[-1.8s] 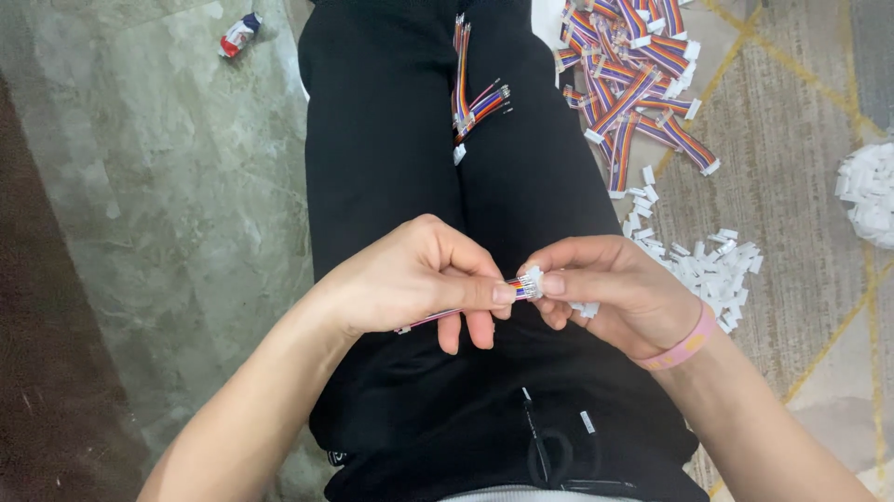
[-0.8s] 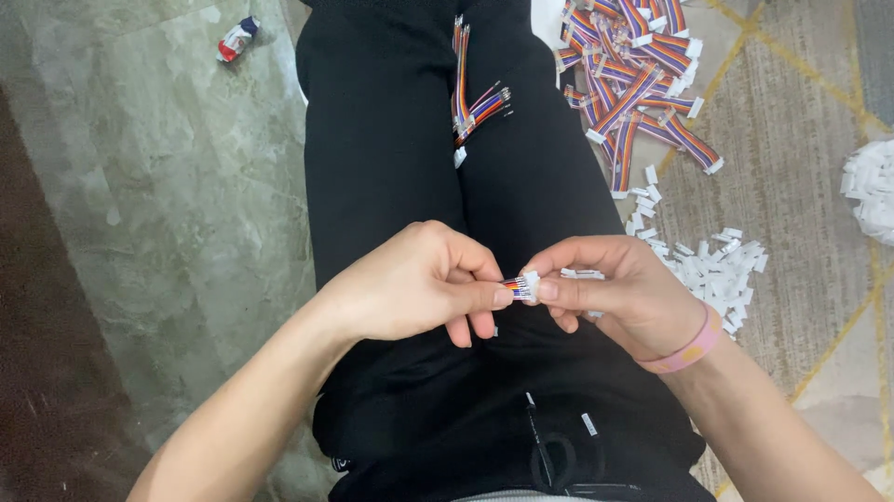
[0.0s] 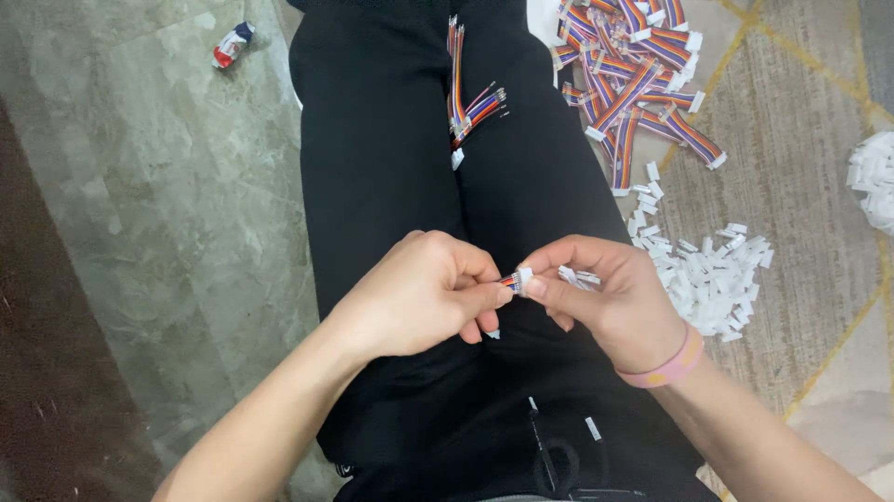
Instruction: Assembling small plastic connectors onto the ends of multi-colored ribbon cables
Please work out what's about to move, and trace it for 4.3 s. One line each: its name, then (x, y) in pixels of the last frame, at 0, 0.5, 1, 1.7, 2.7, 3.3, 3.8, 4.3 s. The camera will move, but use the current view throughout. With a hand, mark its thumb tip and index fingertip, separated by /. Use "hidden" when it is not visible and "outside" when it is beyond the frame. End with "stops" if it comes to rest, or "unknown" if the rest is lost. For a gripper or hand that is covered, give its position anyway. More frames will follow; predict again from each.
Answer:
rainbow ribbon cable: (508, 283) (509, 283) (508, 279) (505, 273) (512, 261) (586, 141) hidden hidden
rainbow ribbon cable: (479, 109) (479, 109) (479, 109) (479, 109) (479, 109) (471, 119) (496, 173) (533, 156)
white plastic connector: (524, 279) (521, 282) (525, 273) (515, 274) (526, 262) (643, 150) hidden hidden
handful of white connectors: (578, 279) (572, 282) (576, 270) (564, 276) (575, 262) (668, 221) (618, 241) (562, 264)
left hand: (498, 295)/(498, 319) (505, 291)/(495, 320) (496, 275)/(499, 299) (490, 282)/(483, 313) (500, 262)/(478, 273) (458, 149)/(454, 127) (492, 108)/(487, 114) (516, 202)/(524, 210)
right hand: (533, 291)/(526, 283) (527, 292)/(519, 285) (537, 281)/(526, 271) (523, 284)/(516, 276) (537, 266)/(526, 254) (659, 157)/(647, 148) (546, 213)/(518, 196) (554, 221)/(514, 233)

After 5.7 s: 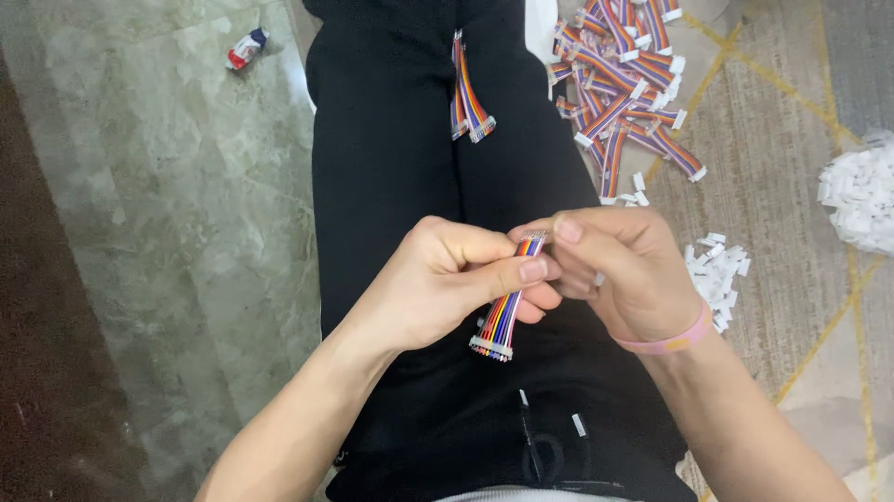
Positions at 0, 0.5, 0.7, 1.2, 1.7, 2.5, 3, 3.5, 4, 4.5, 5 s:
rainbow ribbon cable: (507, 300) (496, 290) (501, 258) (520, 281) (521, 284) (468, 315) (511, 291) (509, 287) (503, 282) (496, 281) (498, 273)
white plastic connector: hidden hidden hidden hidden (540, 275) (530, 285) (529, 285) (525, 285) (518, 279) (509, 279) (509, 275)
handful of white connectors: hidden hidden (572, 259) (569, 297) (575, 310) (589, 309) (587, 309) (580, 277) (571, 279) (563, 282) (562, 279)
left hand: (533, 271)/(545, 284) (528, 245)/(542, 260) (514, 235)/(530, 244) (513, 290)/(523, 301) (517, 295)/(531, 297) (506, 309)/(504, 324) (509, 304)/(499, 326) (506, 297)/(497, 317) (493, 291)/(491, 317) (479, 288)/(469, 314) (491, 287)/(481, 317)
right hand: (567, 229)/(530, 237) (549, 223)/(536, 229) (584, 214)/(527, 189) (547, 273)/(516, 251) (542, 275)/(518, 277) (551, 292)/(531, 285) (548, 289)/(529, 280) (539, 293)/(526, 280) (531, 288)/(524, 277) (519, 291)/(513, 278) (521, 283)/(512, 272)

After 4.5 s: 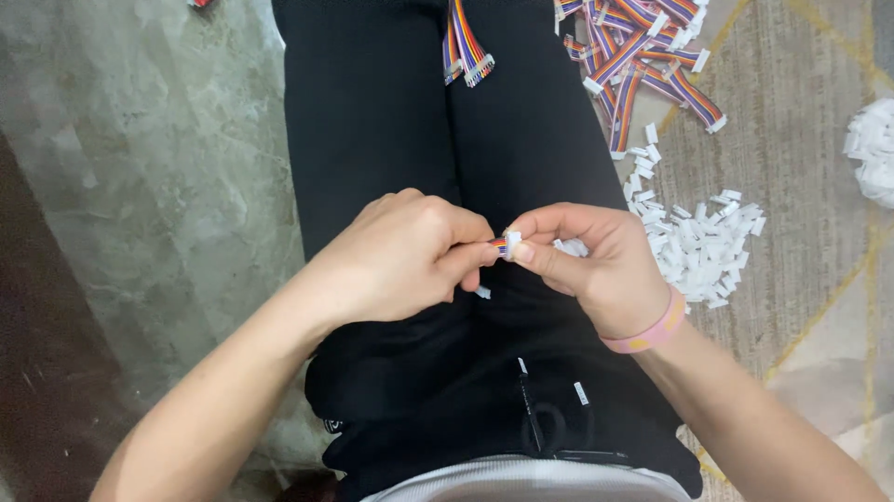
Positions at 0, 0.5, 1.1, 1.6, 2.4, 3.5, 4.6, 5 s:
rainbow ribbon cable: (499, 245) (502, 236) (635, 91) (612, 68) stops
rainbow ribbon cable: (468, 42) (468, 42) (463, 85) (478, 107) (504, 147) (534, 191) (521, 233) (517, 241)
white plastic connector: (513, 243) (513, 238) (663, 134) (648, 86) stops
handful of white connectors: (570, 247) (569, 243) (683, 206) (624, 179) (569, 223) (575, 214) (568, 263) (572, 272)
left hand: (479, 252)/(468, 281) (492, 251)/(481, 284) (465, 111)/(457, 81) (464, 85)/(473, 71) (532, 192)/(550, 179) (527, 209)/(547, 204) (509, 245)/(526, 242) (504, 256)/(522, 262)
right hand: (521, 256)/(515, 242) (524, 247)/(514, 235) (672, 151)/(672, 136) (621, 109)/(583, 95) (509, 221)/(511, 235) (577, 167)/(537, 139) (558, 208)/(523, 189) (547, 252)/(519, 228)

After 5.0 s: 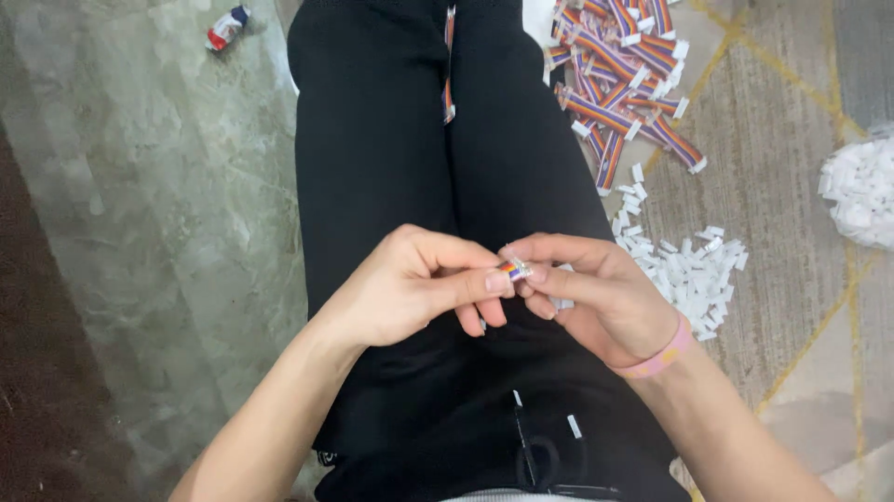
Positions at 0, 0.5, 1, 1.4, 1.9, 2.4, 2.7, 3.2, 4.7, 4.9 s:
rainbow ribbon cable: (508, 271) (413, 239) (420, 251) (417, 244) (416, 244) (427, 254) (460, 246) (504, 291) (495, 269) (495, 267)
white plastic connector: (474, 326) (474, 326) (474, 326) (474, 326) (474, 326) (479, 301) (482, 286) (487, 265) (510, 258) (508, 262)
white plastic connector: (463, 269) (463, 269) (463, 269) (463, 269) (498, 254) hidden hidden hidden hidden hidden
handful of white connectors: (563, 298) hidden hidden hidden (553, 279) (548, 267) (545, 260) (541, 250) (569, 243) (568, 243)
left hand: (498, 284)/(515, 289) (432, 220)/(449, 226) (439, 235)/(459, 238) (432, 227)/(453, 227) (432, 229)/(452, 235) (445, 242)/(460, 247) (457, 255)/(474, 259) (490, 301)/(506, 308) (489, 279)/(484, 299) (489, 281)/(485, 298)
right hand: (539, 279)/(512, 256) (503, 260)/(498, 248) (477, 248)/(474, 254) (474, 258)/(475, 211) (516, 253)/(490, 252) (479, 314)/(483, 317) (482, 313)/(487, 314) (515, 270)/(509, 264) (540, 264)/(518, 249) (538, 263)/(515, 250)

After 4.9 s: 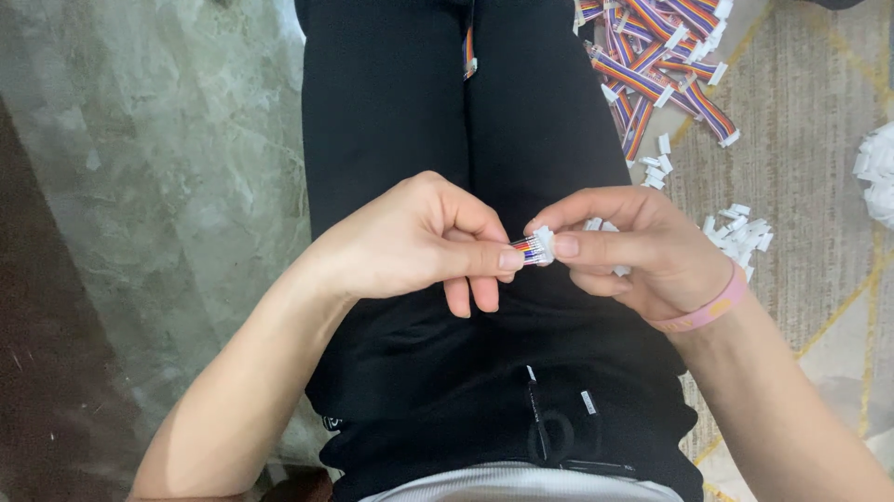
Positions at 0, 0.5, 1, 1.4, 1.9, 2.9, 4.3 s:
rainbow ribbon cable: (522, 250) (480, 264) (517, 249) (519, 235) (516, 235) (515, 240) (514, 223)
white plastic connector: (543, 244) (544, 240) (539, 245) (534, 227) (534, 228) (532, 234) (523, 224)
handful of white connectors: (601, 227) (598, 228) (599, 227) (598, 228) (602, 225) (593, 223) (580, 227)
left hand: (516, 263)/(509, 281) (514, 260)/(509, 280) (511, 262)/(509, 278) (510, 248)/(500, 278) (492, 245)/(499, 267) (495, 244)/(484, 265) (497, 233)/(491, 258)
right hand: (567, 247)/(542, 232) (564, 249)/(544, 232) (560, 250)/(540, 233) (540, 242)/(534, 228) (545, 240)/(538, 227) (547, 239)/(532, 224) (529, 231)/(523, 225)

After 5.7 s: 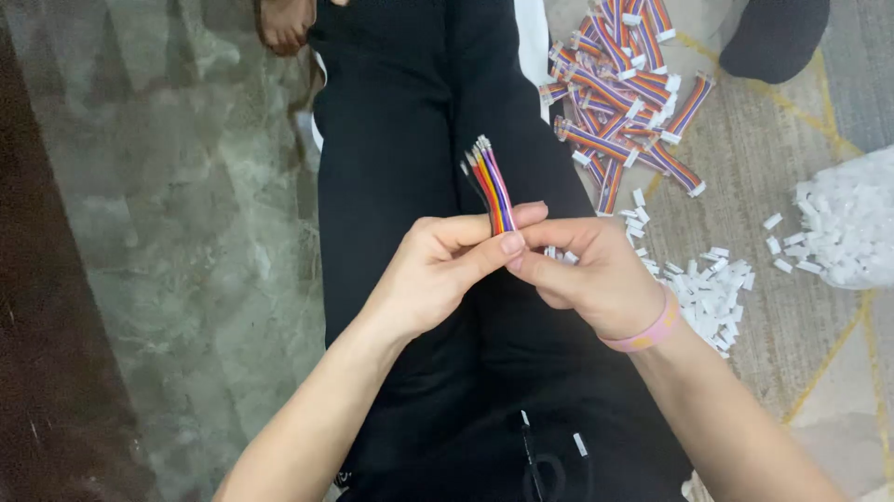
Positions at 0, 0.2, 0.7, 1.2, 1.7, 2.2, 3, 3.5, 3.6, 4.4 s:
rainbow ribbon cable: (493, 195) (487, 211) (495, 294) (489, 305) (490, 301) (490, 321) (505, 283) (502, 291) (504, 295) (462, 309)
white plastic connector: hidden hidden hidden hidden hidden hidden (523, 255) (523, 279) (505, 276) (517, 285)
handful of white connectors: (560, 255) (550, 271) (585, 243) (587, 248) (585, 249) (576, 269) (564, 296) (570, 312) (557, 280) (557, 278)
left hand: (513, 246)/(536, 226) (504, 238)/(524, 229) (520, 276)/(535, 280) (517, 288)/(533, 285) (518, 288)/(534, 285) (518, 292)/(533, 304) (497, 289)/(515, 290) (499, 297)/(512, 304) (500, 300)/(512, 310) (489, 305)/(489, 320)
right hand: (519, 264)/(503, 257) (509, 279)/(495, 275) (535, 249)/(516, 235) (530, 270)/(519, 252) (530, 268)/(531, 257) (526, 260)/(503, 254) (534, 265)/(503, 241) (528, 282)/(508, 273) (527, 292)/(512, 265) (537, 294)/(512, 274)

